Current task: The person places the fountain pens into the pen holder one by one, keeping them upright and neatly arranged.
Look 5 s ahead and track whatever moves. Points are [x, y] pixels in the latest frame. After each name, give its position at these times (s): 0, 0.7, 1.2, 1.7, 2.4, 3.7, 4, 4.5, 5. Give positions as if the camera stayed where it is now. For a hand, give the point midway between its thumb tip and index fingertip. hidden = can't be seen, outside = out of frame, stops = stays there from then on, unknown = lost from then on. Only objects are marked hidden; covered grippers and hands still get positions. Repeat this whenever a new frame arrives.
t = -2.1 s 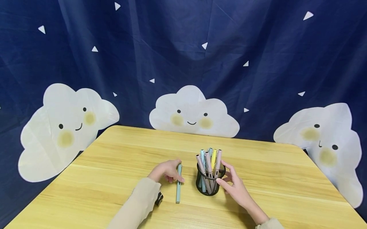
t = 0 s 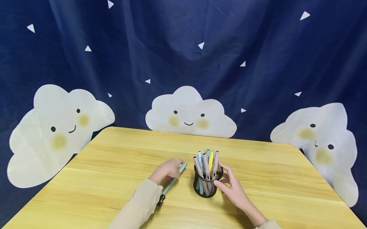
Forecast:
teal fountain pen: [174, 180] [176, 175] [180, 174] [181, 172] [185, 166] [201, 156] [202, 161] [204, 169] [205, 171]
left hand: [179, 171] [180, 164] [184, 160] [188, 159] [190, 152] [201, 140] [202, 145] [203, 153] [204, 155]

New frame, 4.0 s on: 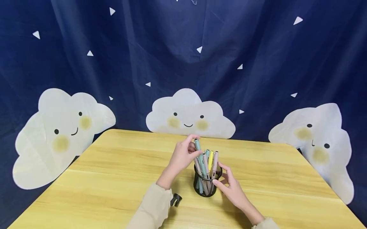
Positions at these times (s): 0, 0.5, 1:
teal fountain pen: [201, 160] [203, 168] [205, 170]
left hand: [201, 145] [202, 153] [204, 154]

